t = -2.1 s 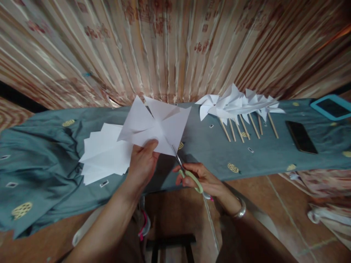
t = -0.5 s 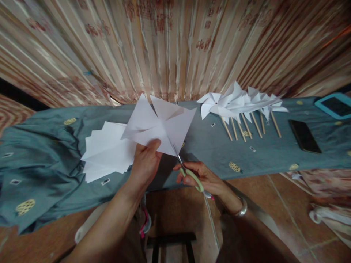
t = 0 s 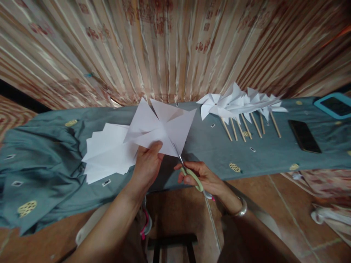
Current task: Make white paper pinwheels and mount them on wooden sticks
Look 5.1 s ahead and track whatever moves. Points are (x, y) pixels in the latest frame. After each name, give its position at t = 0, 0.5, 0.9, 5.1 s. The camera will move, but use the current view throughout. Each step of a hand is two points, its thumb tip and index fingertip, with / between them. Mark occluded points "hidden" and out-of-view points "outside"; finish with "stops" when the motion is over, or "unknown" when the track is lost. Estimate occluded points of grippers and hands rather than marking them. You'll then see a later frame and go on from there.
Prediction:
green-handled scissors: (185, 169) (184, 169) (184, 169) (191, 165)
right hand: (181, 179)/(174, 173) (181, 179)/(174, 173) (180, 180)/(174, 173) (183, 176)/(181, 172)

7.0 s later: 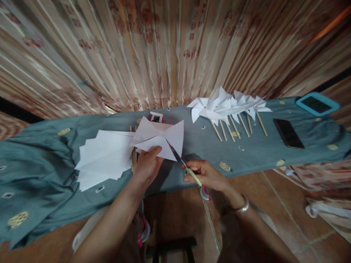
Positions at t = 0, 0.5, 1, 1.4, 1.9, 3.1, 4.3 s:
white paper square with diagonal cuts: (161, 137) (171, 150) (174, 151) (173, 154) stops
green-handled scissors: (187, 168) (215, 153) (214, 146) (213, 144) (213, 144) (209, 139) (209, 139)
green and white glue stick: hidden (147, 141) (147, 141) (147, 141) (147, 141) (147, 141) (165, 147)
white glue stick cap: hidden (140, 149) (140, 149) (140, 149) (140, 149) (140, 149) (153, 142)
left hand: (164, 147)/(160, 140) (177, 157)/(175, 149) (178, 158)/(174, 148) (159, 157)/(151, 140) (175, 175)/(182, 165) (173, 163)/(175, 155) (164, 151)/(163, 142)
right hand: (182, 180)/(181, 173) (217, 158)/(219, 146) (215, 150)/(220, 141) (216, 148)/(219, 140) (215, 147)/(217, 142) (192, 153)/(190, 156) (171, 157)/(170, 147)

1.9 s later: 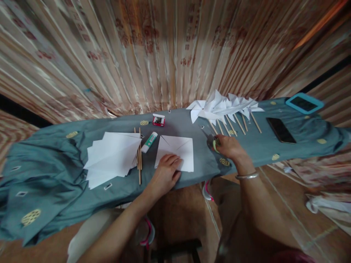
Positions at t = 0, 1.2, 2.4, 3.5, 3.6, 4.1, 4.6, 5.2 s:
green and white glue stick: (150, 141) (150, 141) (169, 144) (189, 146) (190, 147) (206, 138) (190, 139) (180, 145)
white glue stick cap: (145, 148) (145, 148) (158, 139) (177, 150) (178, 151) (161, 145) (193, 176) (193, 178)
left hand: (178, 171)/(184, 161) (176, 160)/(177, 152) (169, 146)/(167, 139) (181, 153)/(180, 149) (181, 153)/(181, 150) (168, 147)/(166, 143) (193, 180)/(195, 176) (195, 181)/(195, 176)
right hand: (215, 145)/(215, 141) (193, 150)/(191, 153) (175, 152)/(173, 144) (193, 147)/(193, 141) (194, 147)/(193, 143) (211, 135)/(208, 135) (195, 140)/(194, 134) (183, 147)/(180, 139)

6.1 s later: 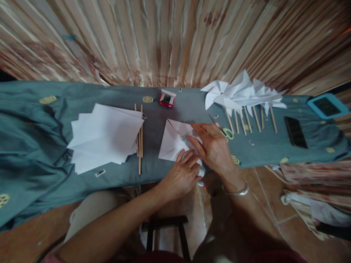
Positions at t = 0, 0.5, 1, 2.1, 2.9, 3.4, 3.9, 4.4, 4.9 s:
green and white glue stick: (186, 137) (186, 137) (187, 137) (187, 137) (206, 133) (200, 137) (190, 139) (209, 126) (200, 136)
white glue stick cap: (201, 172) (201, 173) (201, 173) (202, 173) (201, 173) (201, 171) (200, 170) (193, 155) (182, 139)
left hand: (202, 177)/(200, 171) (202, 177)/(200, 171) (202, 178)/(200, 170) (202, 177)/(200, 170) (203, 177)/(200, 170) (203, 176)/(202, 169) (201, 175)/(200, 169) (196, 160)/(197, 154) (187, 146)/(182, 135)
right hand: (188, 138)/(189, 125) (191, 138)/(185, 128) (193, 138)/(184, 128) (192, 137)/(182, 136) (214, 122)/(211, 132) (206, 133)/(206, 132) (193, 140)/(192, 134) (215, 121)/(212, 127) (210, 134)/(205, 131)

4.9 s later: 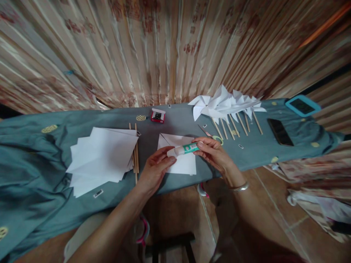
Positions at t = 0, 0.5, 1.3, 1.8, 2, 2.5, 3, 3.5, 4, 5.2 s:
green and white glue stick: (189, 148) (188, 149) (171, 145) (154, 141) stops
white glue stick cap: (172, 153) (173, 153) (158, 148) (145, 148) stops
left hand: (178, 158)/(173, 149) (176, 156)/(173, 150) (162, 152)/(159, 145) (148, 148)/(148, 140) (160, 154)/(158, 141) (180, 172)/(181, 168) (178, 176)/(181, 173) (179, 178)/(181, 177) (178, 177)/(180, 174) (178, 179)/(184, 170)
right hand: (197, 145)/(194, 142) (195, 154)/(193, 144) (186, 150)/(182, 142) (190, 178)/(186, 158) (191, 176)/(187, 157) (190, 180)/(187, 158) (190, 172)/(190, 168) (187, 169)/(186, 168) (184, 165)/(185, 166) (184, 164)/(184, 166)

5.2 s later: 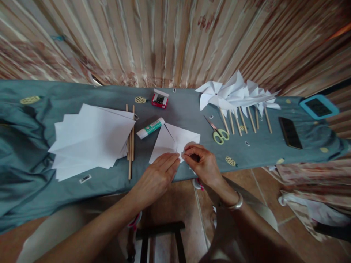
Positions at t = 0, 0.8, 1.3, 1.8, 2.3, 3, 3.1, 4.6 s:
white paper square with diagonal cuts: (175, 144) (175, 144) (175, 144) (174, 144) (177, 144) (182, 143) (182, 142) (185, 144)
left hand: (175, 172)/(183, 162) (176, 171)/(182, 162) (176, 170)/(181, 162) (176, 169)/(181, 162) (177, 165)/(180, 159) (168, 159)/(178, 157) (168, 158)/(178, 155) (170, 163)/(186, 154)
right hand: (184, 155)/(184, 158) (183, 156)/(182, 156) (183, 157)/(175, 150) (182, 155)/(175, 150) (194, 134)/(193, 124) (206, 151)/(204, 146) (208, 151)/(205, 146) (202, 165)/(203, 147)

